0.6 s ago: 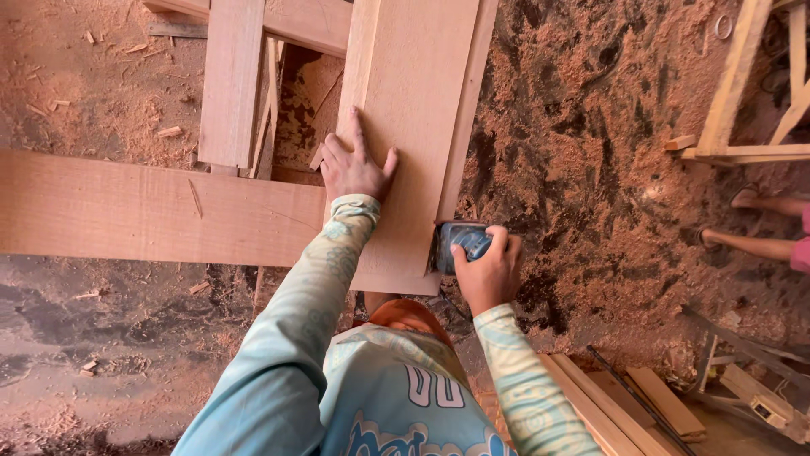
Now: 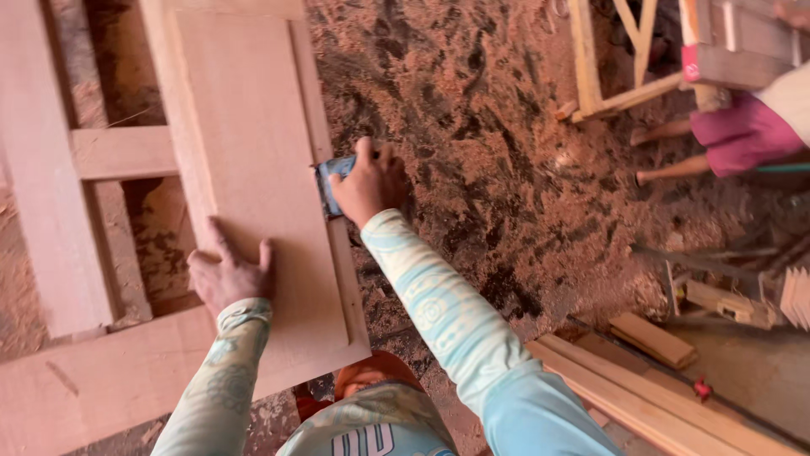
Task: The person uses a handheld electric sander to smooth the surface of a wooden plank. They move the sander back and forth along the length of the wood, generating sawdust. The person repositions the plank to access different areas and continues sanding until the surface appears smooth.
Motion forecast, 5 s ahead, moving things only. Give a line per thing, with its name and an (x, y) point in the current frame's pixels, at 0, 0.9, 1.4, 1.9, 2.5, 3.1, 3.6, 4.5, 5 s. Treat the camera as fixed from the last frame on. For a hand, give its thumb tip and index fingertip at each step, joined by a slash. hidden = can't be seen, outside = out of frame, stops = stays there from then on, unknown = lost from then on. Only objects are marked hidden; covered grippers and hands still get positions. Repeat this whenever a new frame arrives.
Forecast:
blue handheld electric sander: (347, 185) (366, 272) (332, 171) (348, 219) (362, 265) (321, 151) (331, 186) (323, 144) (267, 31)
left hand: (270, 246)/(205, 219) (265, 235)/(195, 221) (267, 230)/(200, 215) (264, 233)/(194, 219) (258, 230)/(186, 217) (263, 227)/(196, 211) (265, 233)/(194, 213) (263, 225)/(196, 199) (261, 224)/(195, 201)
right hand: (340, 178)/(362, 151) (359, 275)/(377, 252) (330, 164)/(346, 140) (342, 219)/(358, 193) (358, 267)/(376, 243) (321, 143)/(335, 117) (329, 184)/(341, 153) (320, 138)/(336, 114) (275, 20)/outside

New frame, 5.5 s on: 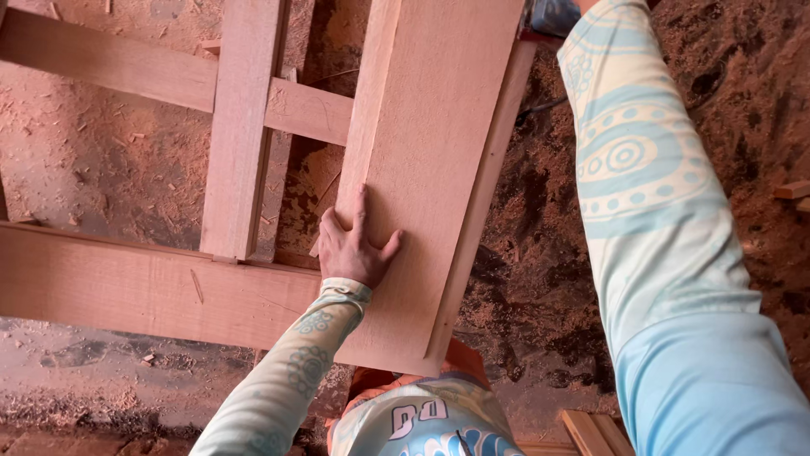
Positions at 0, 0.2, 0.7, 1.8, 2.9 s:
blue handheld electric sander: (552, 16) (539, 41) (493, 273) (547, 103) (513, 217)
left hand: (400, 237)/(358, 186) (402, 237)/(359, 187) (392, 275)/(347, 227) (425, 209)/(379, 153) (425, 224)/(385, 170)
right hand: outside (549, 27)/outside (487, 268)/(531, 252) (556, 81)/(614, 60) (510, 202)/(557, 179)

